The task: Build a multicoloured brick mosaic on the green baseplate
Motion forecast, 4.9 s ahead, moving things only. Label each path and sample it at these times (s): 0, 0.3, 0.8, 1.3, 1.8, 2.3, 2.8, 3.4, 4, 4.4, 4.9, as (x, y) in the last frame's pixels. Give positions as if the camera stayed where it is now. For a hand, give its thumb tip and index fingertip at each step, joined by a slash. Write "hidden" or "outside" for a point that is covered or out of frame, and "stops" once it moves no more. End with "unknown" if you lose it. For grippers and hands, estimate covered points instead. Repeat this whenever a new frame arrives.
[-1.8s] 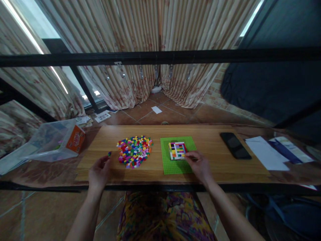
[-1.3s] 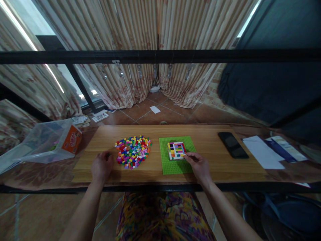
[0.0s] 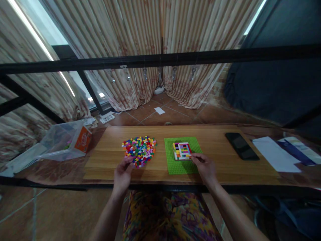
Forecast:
small dark blue brick: hidden (153, 168) (168, 173) (187, 165) (188, 156) (188, 157) hidden hidden hidden hidden hidden
left hand: (132, 162)/(132, 159) (153, 169)/(151, 163) (168, 176)/(166, 170) (160, 171)/(162, 167) (159, 168)/(162, 167) (159, 169)/(161, 167) (156, 167)/(160, 166) (183, 158)/(187, 158) (188, 158)/(191, 159) stops
right hand: (191, 156)/(191, 156) (182, 164)/(178, 161) (168, 174)/(166, 173) (188, 167)/(185, 165) (189, 157)/(187, 157) (188, 156)/(188, 156) (188, 157)/(189, 156) (200, 156)/(198, 156) (200, 157)/(198, 157) (198, 157)/(195, 156) (195, 159)/(191, 158)

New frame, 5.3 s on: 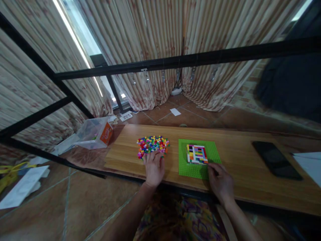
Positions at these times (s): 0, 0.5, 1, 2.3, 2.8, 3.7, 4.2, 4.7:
magenta brick: hidden hidden hidden (138, 155) (137, 155) (183, 181) (188, 191) (186, 193)
left hand: (162, 160)/(165, 155) (145, 165)/(145, 160) (146, 163)/(147, 159) (138, 157)/(139, 156) (138, 156)/(137, 154) (184, 185)/(181, 182) (188, 193)/(184, 190) (186, 195)/(183, 194)
right hand: (209, 167)/(206, 165) (209, 168)/(206, 166) (209, 168)/(207, 166) (209, 168)/(207, 166) (209, 168)/(207, 166) (186, 183)/(179, 179) (201, 163)/(196, 161) (199, 162)/(195, 159)

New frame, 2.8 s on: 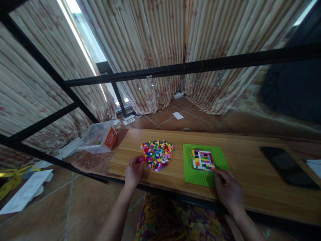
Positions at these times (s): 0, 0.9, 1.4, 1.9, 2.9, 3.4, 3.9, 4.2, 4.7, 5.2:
magenta brick: (142, 160) (190, 189) (195, 199) (193, 202) (190, 191) (204, 179) (203, 177) (203, 178) (177, 168) (174, 165)
left hand: (143, 161)/(142, 159) (192, 193)/(188, 189) (196, 202)/(191, 198) (194, 204)/(190, 203) (193, 193)/(190, 190) (207, 183)/(203, 165) (206, 182)/(205, 165) (206, 182)/(205, 166) (179, 169)/(183, 166) (180, 170)/(183, 162)
right hand: (217, 174)/(214, 172) (194, 191)/(186, 186) (209, 170)/(203, 167) (206, 168)/(201, 165) (207, 167)/(200, 163) (208, 166)/(206, 161) (208, 165)/(206, 161) (206, 167)/(202, 163) (211, 172)/(210, 170) (204, 176)/(202, 174)

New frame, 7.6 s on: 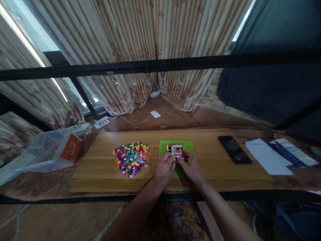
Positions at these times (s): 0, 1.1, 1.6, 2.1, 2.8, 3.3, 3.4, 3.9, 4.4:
magenta brick: (146, 166) (147, 165) (152, 167) (178, 171) (172, 162) (172, 162) (172, 162) hidden hidden
left hand: (174, 162)/(177, 163) (148, 165)/(149, 164) (152, 167)/(152, 167) (145, 168)/(148, 172) (165, 170)/(167, 162) (169, 170)/(172, 159) (170, 171)/(173, 159) (169, 176)/(173, 161) (135, 171)/(136, 163)
right hand: (179, 158)/(183, 150) (172, 151)/(169, 148) (153, 167)/(152, 170) (178, 169)/(179, 168) (174, 163)/(172, 162) (176, 162)/(174, 160) (176, 162)/(174, 161) (177, 164)/(174, 161) (172, 163)/(171, 150)

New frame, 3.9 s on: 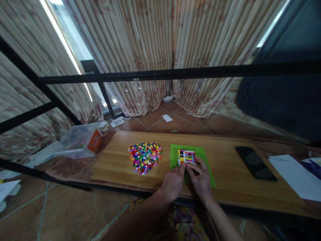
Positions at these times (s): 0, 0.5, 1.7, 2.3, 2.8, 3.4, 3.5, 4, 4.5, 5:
small orange brick: hidden hidden hidden (164, 171) (182, 175) (182, 168) (182, 167) (181, 163) stops
left hand: (179, 178)/(184, 165) (147, 169)/(149, 161) (127, 156)/(128, 156) (166, 173)/(166, 173) (171, 179)/(170, 177) (176, 173)/(179, 164) (178, 173)/(181, 164) (179, 173)/(181, 163) (180, 173)/(181, 164) (180, 174)/(183, 166)
right hand: (188, 168)/(186, 165) (183, 166)/(183, 154) (178, 169)/(176, 165) (166, 173)/(164, 170) (183, 176)/(180, 174) (180, 162)/(178, 166) (181, 162)/(178, 166) (184, 160)/(182, 160) stops

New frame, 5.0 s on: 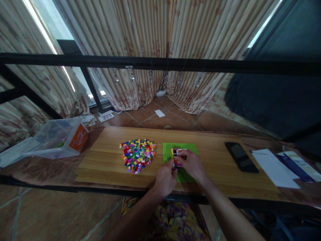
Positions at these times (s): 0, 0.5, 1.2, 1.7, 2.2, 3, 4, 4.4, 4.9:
left hand: (176, 171)/(178, 163) (176, 172)/(178, 161) (173, 162)/(177, 161) (173, 162)/(178, 161) (173, 159)/(172, 158) (171, 161)/(174, 161) (174, 160)/(175, 163) (163, 160)/(165, 159) (154, 155)/(155, 153)
right hand: (178, 156)/(177, 159) (177, 157)/(177, 159) (180, 151)/(177, 154) (180, 151)/(177, 154) (182, 153)/(178, 154) (180, 160)/(177, 160) (180, 158)/(180, 154) (183, 159)/(182, 155) (192, 164)/(189, 162)

